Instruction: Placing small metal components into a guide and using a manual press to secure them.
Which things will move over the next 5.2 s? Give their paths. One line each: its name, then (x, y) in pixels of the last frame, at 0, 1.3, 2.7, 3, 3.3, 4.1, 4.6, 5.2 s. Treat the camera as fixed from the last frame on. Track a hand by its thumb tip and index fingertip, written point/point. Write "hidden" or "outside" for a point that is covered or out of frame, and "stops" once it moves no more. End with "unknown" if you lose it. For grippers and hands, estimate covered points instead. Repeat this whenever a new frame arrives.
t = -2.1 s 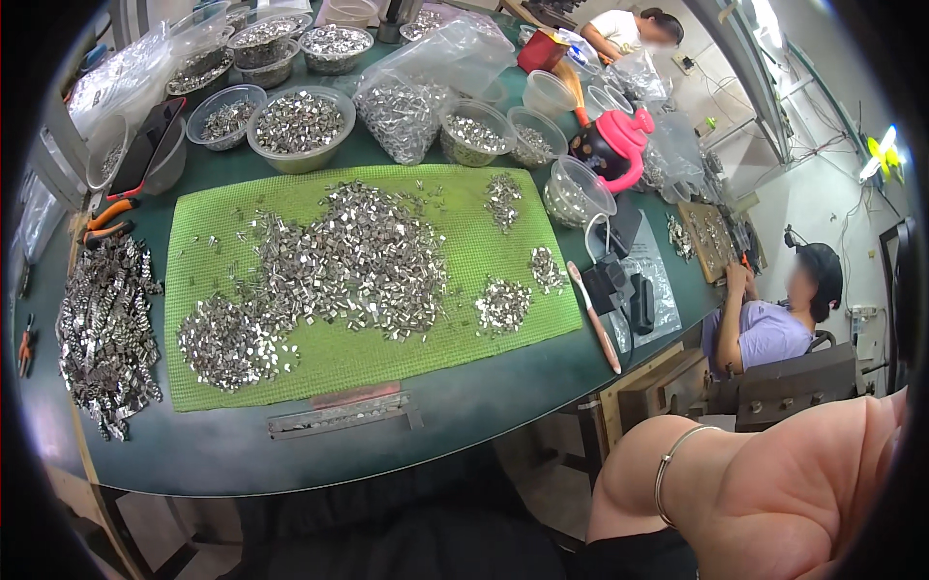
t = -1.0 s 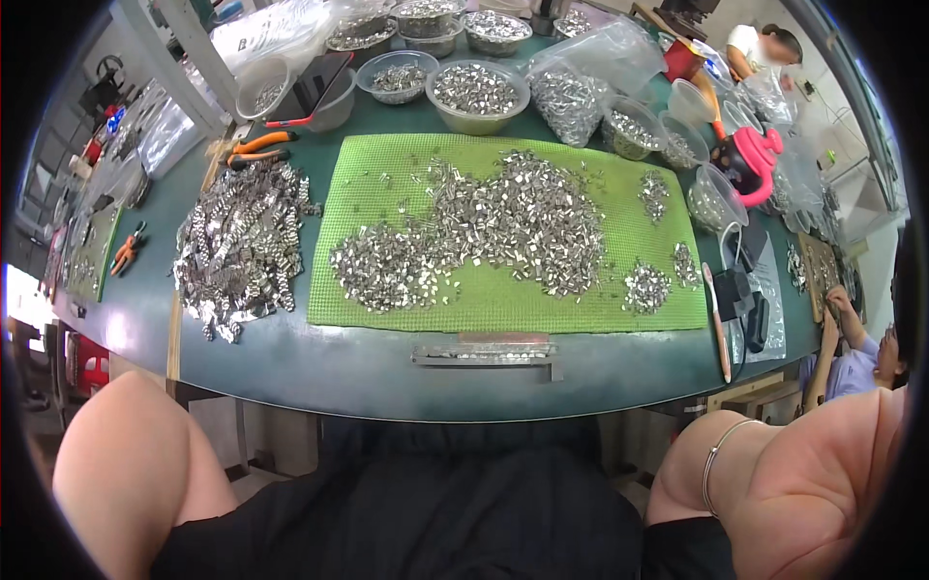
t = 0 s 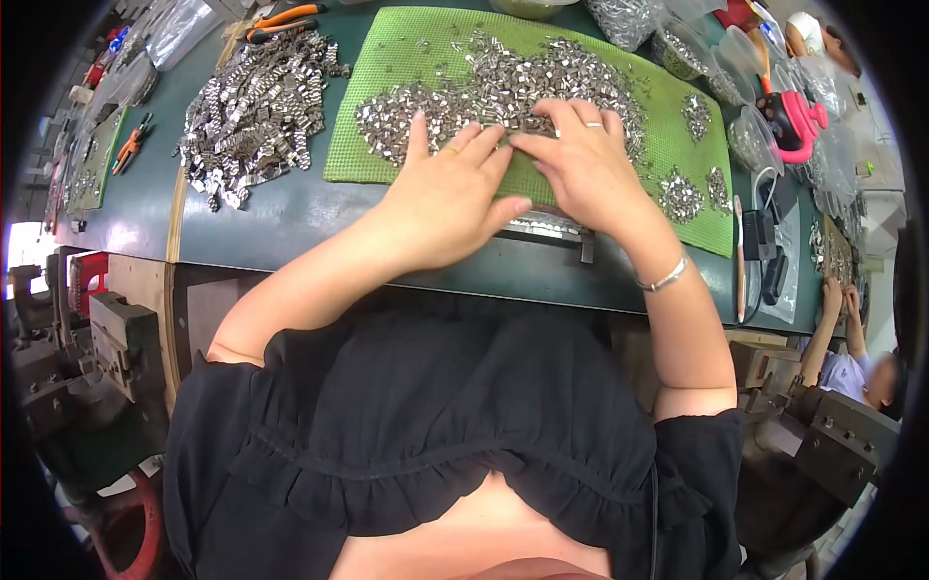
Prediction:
long dark metal guide jig: (540, 229) (540, 229) (500, 217) (501, 219) (501, 218) (525, 224) (531, 224) (505, 218)
left hand: (512, 200)/(501, 141) (491, 173)/(494, 161) (490, 150)/(499, 139) (492, 151)/(495, 146) (499, 164)/(497, 152) (499, 215)/(501, 206) (487, 226)/(499, 217) (504, 154)/(513, 138)
right hand: (539, 157)/(520, 139) (524, 155)/(523, 161) (527, 256)/(525, 220) (529, 257)/(525, 214) (527, 254)/(527, 213) (540, 240)/(547, 209) stops

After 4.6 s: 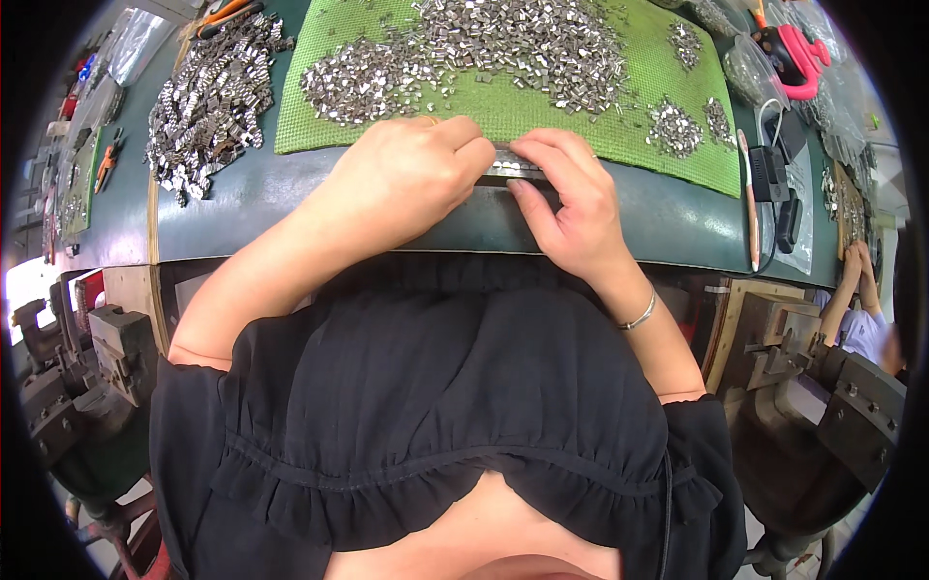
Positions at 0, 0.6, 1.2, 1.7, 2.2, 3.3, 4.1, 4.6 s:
long dark metal guide jig: (504, 168) (474, 165) (482, 158) (487, 154) (498, 166) (778, 342) (777, 352) hidden
left hand: (452, 174)/(463, 162) (466, 96)/(474, 78) (162, 270)/(152, 277) (229, 275)/(222, 272) (427, 171)/(416, 141) (744, 396)/(789, 307) (760, 362)/(788, 340) unknown
right hand: (514, 186)/(517, 150) (516, 185)/(518, 151) (525, 174)/(524, 143) (590, 171)/(590, 134) (569, 218)/(575, 164) (719, 566)/outside unknown

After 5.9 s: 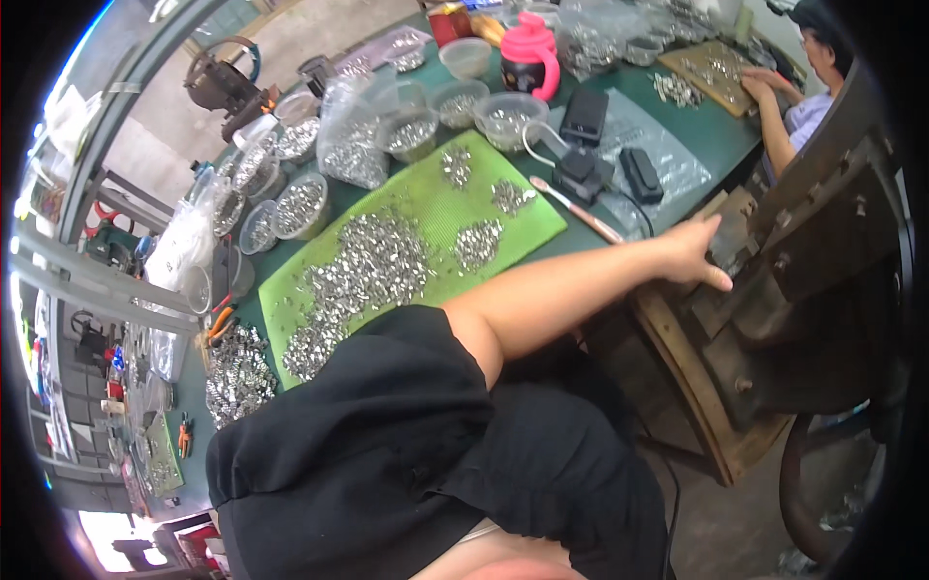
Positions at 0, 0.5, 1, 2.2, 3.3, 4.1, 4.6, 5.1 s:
long dark metal guide jig: (737, 258) (741, 262) (720, 245) (401, 366) (410, 345) (403, 350) (442, 333) (481, 326)
pink and white toothbrush: (578, 212) (578, 212) (578, 212) (578, 212) (578, 212) (611, 191) (475, 346) (566, 302)
flat metal slide strip: hidden hidden hidden (400, 370) (321, 394) (346, 390) stops
left hand: (722, 295)/(715, 216) (730, 298)/(721, 229) (708, 268)/(693, 249) (396, 386)/(388, 368) (387, 369)/(372, 344) (356, 384)/(323, 357) (420, 371)/(398, 345) (458, 363)/(440, 338)

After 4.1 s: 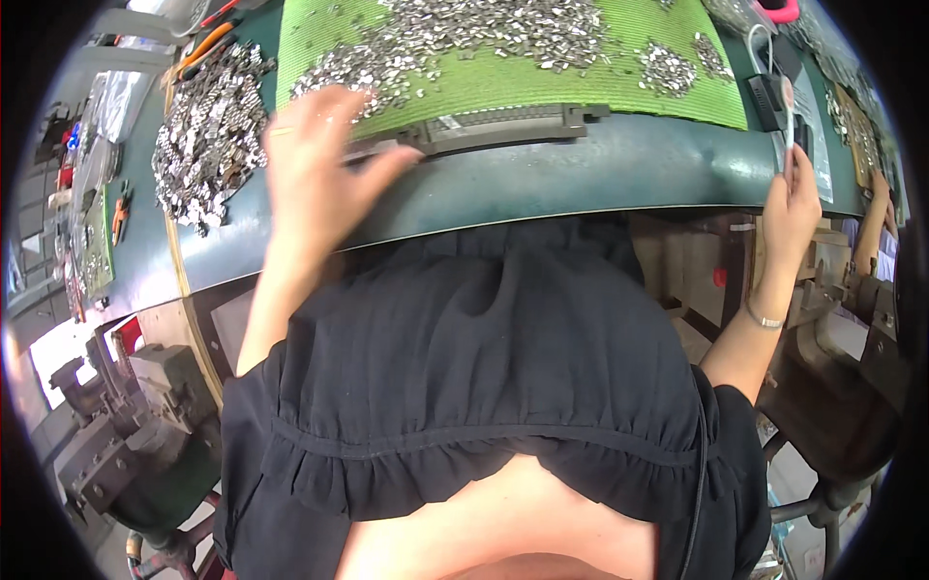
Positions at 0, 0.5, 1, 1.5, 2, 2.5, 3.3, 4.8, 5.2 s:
long dark metal guide jig: (508, 129) (580, 135) (642, 159) (634, 157) (540, 132) (497, 128) (475, 137) (490, 139) (464, 139)
pink and white toothbrush: (790, 138) (639, 181) (729, 199) (710, 191) (766, 138) (745, 150) stops
left hand: (404, 152)/(370, 96) (526, 169)/(527, 120) (594, 185)/(609, 144) (582, 185)/(594, 144) (465, 163)/(458, 119) (411, 125)/(404, 100) (409, 101)/(414, 88) (446, 155)/(455, 122) (402, 93)/(401, 76)
right hand: (782, 173)/(788, 145) (646, 246)/(642, 188) (715, 245)/(722, 199) (711, 239)/(710, 198) (775, 163)/(773, 143) (554, 140)/(540, 97) (447, 81)/(446, 81) (485, 107)/(485, 100) (482, 84)/(462, 82)

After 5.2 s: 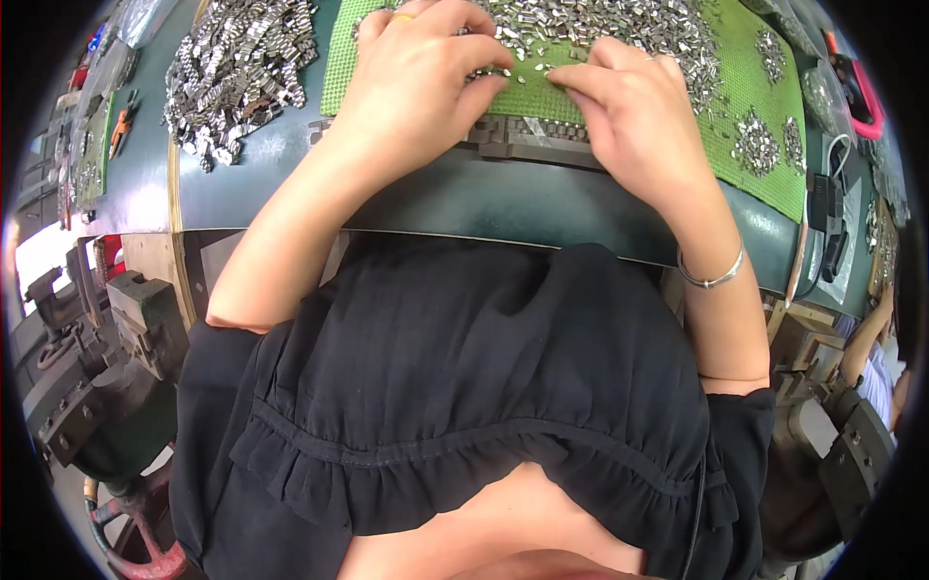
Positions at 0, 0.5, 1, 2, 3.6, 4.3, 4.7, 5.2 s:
long dark metal guide jig: (543, 142) (543, 142) (543, 142) (543, 142) (576, 148) (587, 149) (561, 146) (561, 146)
left hand: (495, 71)/(500, 51) (517, 83)/(515, 72) (528, 87)/(522, 72) (542, 135)/(543, 128) (556, 103)/(558, 90) (526, 172)/(566, 134) (457, 85)/(463, 72) (493, 90)/(496, 78)
right hand: (581, 91)/(559, 80) (559, 77)/(548, 68) (562, 64)/(563, 72) (619, 77)/(617, 76) (606, 145)/(607, 128) (602, 132)/(589, 117) (528, 56)/(523, 56) (626, 96)/(630, 97)

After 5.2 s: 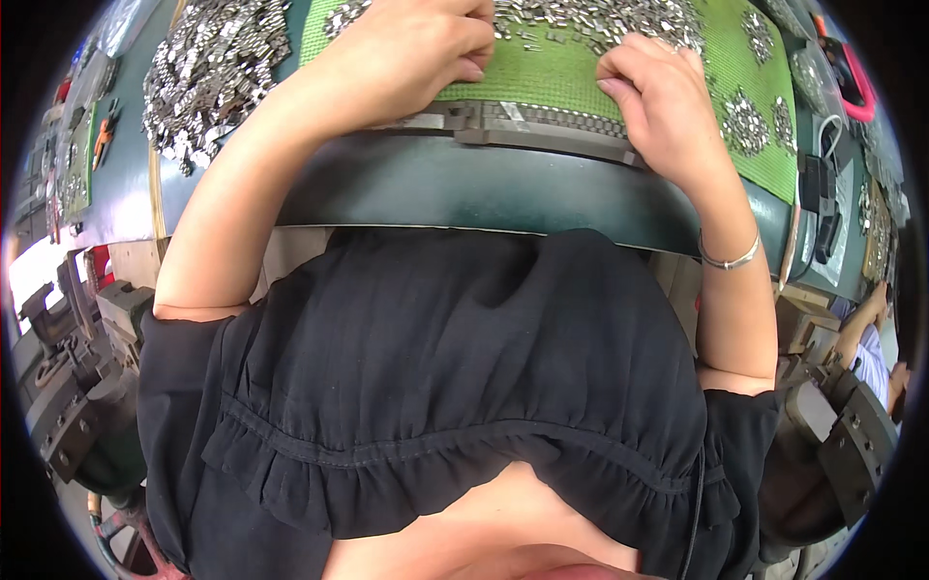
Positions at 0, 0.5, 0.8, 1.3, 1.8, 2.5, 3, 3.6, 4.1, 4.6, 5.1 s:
left hand: (471, 75)/(474, 63) (572, 121)/(567, 110) (563, 127)/(567, 117) (561, 121)/(565, 101) (676, 120)/(677, 105) (707, 129)/(699, 120) (703, 121)/(699, 112) (581, 119)/(576, 108) (568, 130)/(589, 124) (699, 126)/(699, 115) (708, 130)/(697, 121)
right hand: (610, 78)/(613, 79) (626, 120)/(624, 113) (605, 134)/(602, 125) (596, 125)/(600, 117) (722, 146)/(722, 132) (726, 160)/(733, 146) (720, 135)/(723, 132) (669, 135)/(674, 131) (609, 129)/(610, 128) (753, 157)/(759, 148) (768, 145)/(768, 134)

